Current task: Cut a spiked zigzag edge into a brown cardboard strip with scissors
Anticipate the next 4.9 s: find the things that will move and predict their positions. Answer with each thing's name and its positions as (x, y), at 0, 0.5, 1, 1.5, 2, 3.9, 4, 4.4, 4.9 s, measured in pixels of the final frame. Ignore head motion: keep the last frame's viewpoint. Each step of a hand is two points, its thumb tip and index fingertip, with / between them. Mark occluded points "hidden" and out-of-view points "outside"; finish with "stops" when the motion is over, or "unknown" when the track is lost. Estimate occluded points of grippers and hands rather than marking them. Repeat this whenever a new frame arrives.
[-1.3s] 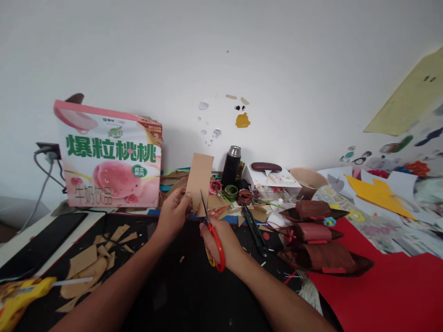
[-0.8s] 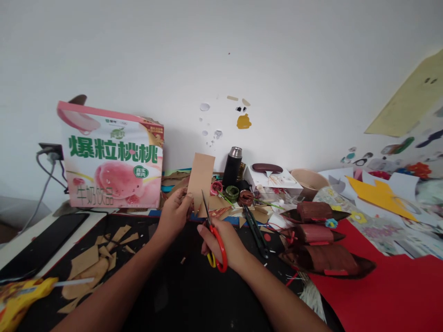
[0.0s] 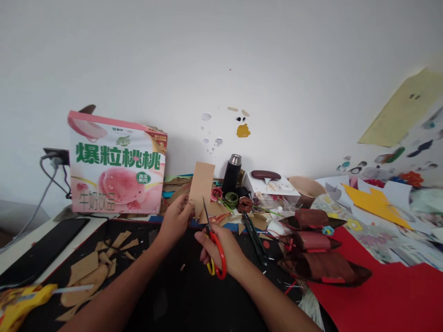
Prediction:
brown cardboard strip: (201, 190) (201, 190) (202, 189) (163, 173) (185, 189) (180, 193) (183, 195) (201, 217) (207, 220)
scissors with red and yellow handles: (211, 239) (211, 239) (211, 238) (209, 240) (225, 220) (222, 223) (222, 222) (225, 223) (226, 223)
left hand: (196, 200)/(195, 203) (196, 200)/(194, 205) (198, 199)/(195, 204) (172, 186)/(167, 194) (200, 201)/(195, 204) (187, 193)/(184, 193) (192, 195)/(189, 196) (209, 218)/(208, 220) (211, 219)/(210, 230)
right hand: (192, 234)/(200, 239) (197, 231)/(201, 241) (198, 233)/(201, 241) (195, 235)/(197, 241) (215, 211)/(215, 217) (212, 214)/(212, 225) (214, 212)/(213, 224) (215, 210)/(214, 222) (215, 211)/(218, 220)

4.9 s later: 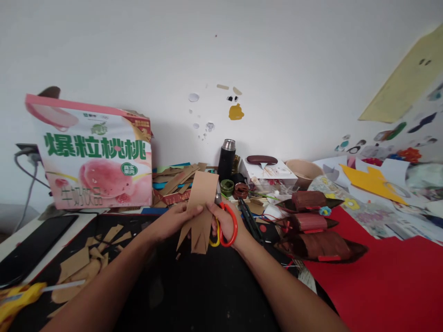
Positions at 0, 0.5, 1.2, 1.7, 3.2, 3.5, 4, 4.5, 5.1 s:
brown cardboard strip: (200, 208) (213, 196) (219, 188) (223, 190) (207, 199) (206, 199) (224, 187) stops
scissors with red and yellow handles: (220, 210) (228, 203) (230, 200) (226, 205) (217, 215) (217, 215) (227, 203) stops
left hand: (203, 208)/(205, 218) (212, 228)/(207, 223) (214, 210)/(216, 203) (216, 211)/(216, 214) (197, 195)/(200, 200) (201, 201)/(199, 208) (201, 204)/(194, 222) (206, 210)/(203, 223) (204, 203)/(203, 215)
right hand: (208, 200)/(212, 208) (220, 190)/(224, 208) (225, 187)/(227, 207) (221, 191)/(222, 208) (202, 205)/(207, 210) (201, 204)/(206, 211) (221, 189)/(223, 202) stops

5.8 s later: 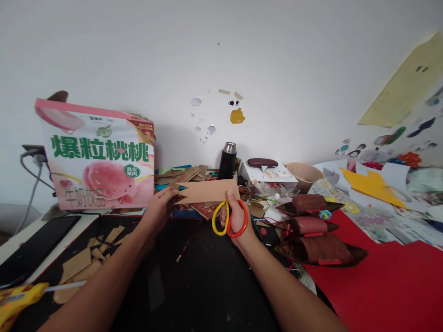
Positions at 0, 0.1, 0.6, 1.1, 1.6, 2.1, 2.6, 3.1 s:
brown cardboard strip: (207, 191) (205, 191) (207, 187) (199, 191) (178, 185) (181, 185) (191, 187) (169, 176)
scissors with red and yellow handles: (228, 204) (230, 203) (230, 201) (209, 227) (206, 225) (206, 227) (205, 231) (201, 231)
left hand: (181, 190)/(179, 193) (179, 190)/(177, 193) (189, 201)/(191, 195) (194, 190)/(195, 195) (169, 181)/(169, 189) (172, 179)/(172, 193) (188, 186)/(185, 197) (165, 177)/(164, 188)
right hand: (227, 189)/(225, 214) (229, 188)/(227, 209) (229, 188)/(229, 208) (193, 216)/(196, 222) (200, 213)/(190, 224) (196, 215)/(190, 225) (190, 221)/(189, 224) (187, 231)/(186, 231)

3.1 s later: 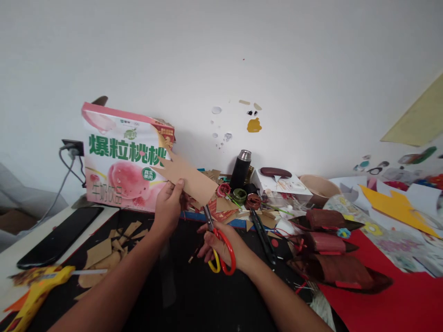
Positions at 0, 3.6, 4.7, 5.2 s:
scissors with red and yellow handles: (215, 235) (209, 242) stops
right hand: (203, 233)/(198, 233) (191, 245)/(193, 243) stops

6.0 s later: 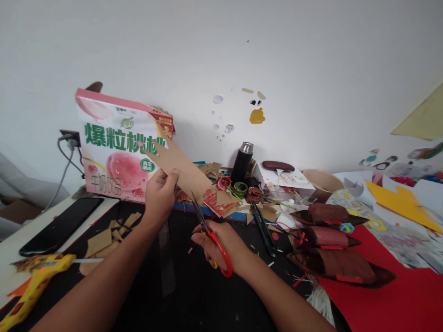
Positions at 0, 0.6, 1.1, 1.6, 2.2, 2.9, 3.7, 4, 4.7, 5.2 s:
brown cardboard strip: (180, 167) (181, 168) (181, 168) (180, 168) (181, 169) (181, 169) (181, 169) (181, 168) (187, 173) (187, 173)
right hand: (189, 236)/(193, 238) (188, 235)/(193, 242) (189, 236)/(195, 242) (193, 234)/(198, 242) (193, 235)/(198, 242) (194, 233)/(201, 243) (198, 232)/(202, 243) (191, 238)/(197, 241) (193, 232)/(200, 240) (197, 230)/(205, 243)

